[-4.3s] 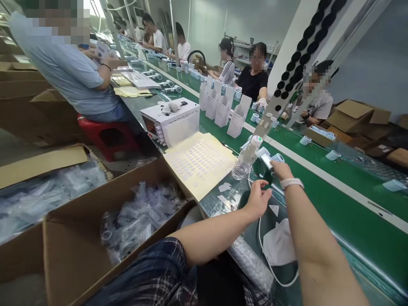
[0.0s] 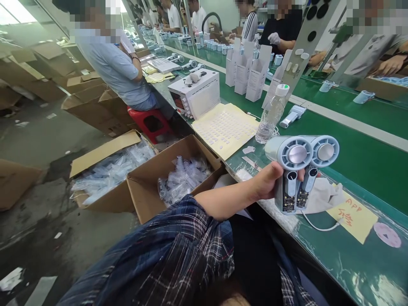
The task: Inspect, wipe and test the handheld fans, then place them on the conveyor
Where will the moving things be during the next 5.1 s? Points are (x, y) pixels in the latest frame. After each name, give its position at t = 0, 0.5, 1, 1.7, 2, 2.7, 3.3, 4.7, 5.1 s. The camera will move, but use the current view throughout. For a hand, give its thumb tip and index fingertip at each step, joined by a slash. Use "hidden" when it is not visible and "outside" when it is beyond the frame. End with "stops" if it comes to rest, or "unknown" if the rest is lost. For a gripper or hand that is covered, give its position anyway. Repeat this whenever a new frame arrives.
light blue handheld fan: (290, 168) (291, 169) (302, 193) (309, 195) (311, 196) (305, 187) (301, 181) (306, 184) (311, 184)
light blue handheld fan: (314, 166) (315, 167) (350, 193) (353, 196) (356, 198) (363, 207) (368, 213) (355, 221) (350, 215)
left hand: (268, 165)/(304, 177) (269, 165)/(299, 181) (274, 180)/(294, 201) (286, 191)/(304, 210) (287, 192)/(302, 213) unknown

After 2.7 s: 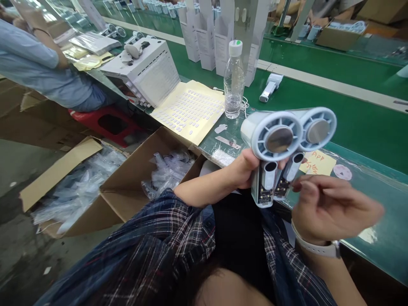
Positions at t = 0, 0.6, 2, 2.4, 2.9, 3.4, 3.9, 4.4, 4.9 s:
light blue handheld fan: (270, 153) (268, 148) (273, 149) (276, 148) (268, 147) (268, 144) (268, 143) (283, 156) (278, 156)
light blue handheld fan: (319, 157) (324, 161) (316, 171) (312, 167) (311, 170) (309, 169) (309, 169) (310, 173) (317, 171)
right hand: (299, 180)/(310, 186) (300, 180)/(306, 166) (301, 179)/(294, 172) (301, 179)/(294, 172) (298, 179)/(294, 174) (298, 178)/(292, 173) (301, 174)/(299, 167) (327, 175)/(298, 170) (324, 171)/(300, 165)

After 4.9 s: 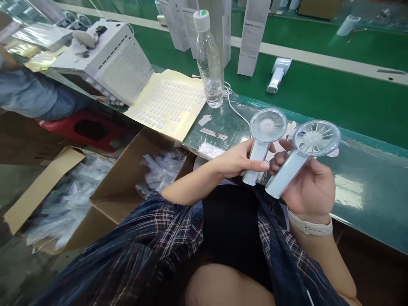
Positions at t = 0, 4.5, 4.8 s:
light blue handheld fan: (263, 143) outside outside
light blue handheld fan: (303, 153) outside outside
light blue handheld fan: (279, 74) (279, 74) (323, 33)
right hand: (310, 152)/(286, 149) (311, 102)/(319, 98) (292, 95)/(293, 94)

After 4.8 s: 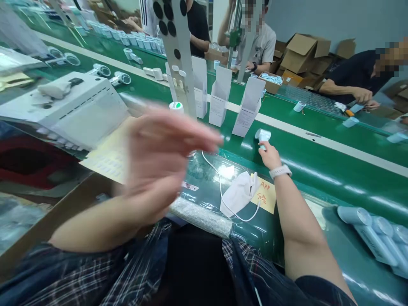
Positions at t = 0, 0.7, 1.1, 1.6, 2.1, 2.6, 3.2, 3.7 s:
light blue handheld fan: (263, 139) (240, 173) (239, 174) (221, 165) (252, 197) (253, 200) (260, 199) (277, 216)
white charging cable: (221, 184) (223, 209) (217, 179) (223, 213) (222, 178) stops
right hand: (257, 150)/(257, 148) (246, 214)/(252, 211) (239, 215)/(240, 227) (239, 218)/(239, 222) (239, 213)/(251, 179) (242, 215)/(254, 183) (272, 212)/(272, 187) (299, 218)/(290, 191)

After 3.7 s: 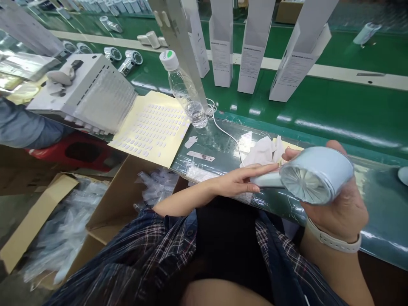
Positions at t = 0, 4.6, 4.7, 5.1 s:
light blue handheld fan: (303, 176) hidden hidden (284, 160)
bubble wrap pouch: hidden (106, 103) (123, 100) (213, 150)
left hand: (262, 196)/(280, 167) (111, 101)/(117, 103) (117, 98)/(125, 100) (254, 157)/(250, 159)

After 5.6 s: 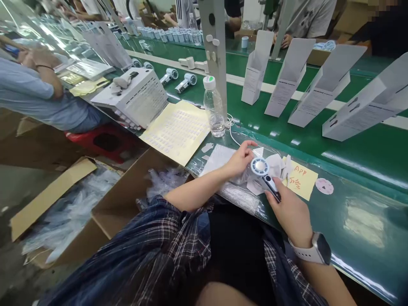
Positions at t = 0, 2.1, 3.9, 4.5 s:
left hand: (252, 157)/(258, 147) (143, 119)/(140, 127) (263, 170)/(267, 169) (255, 156)/(261, 148)

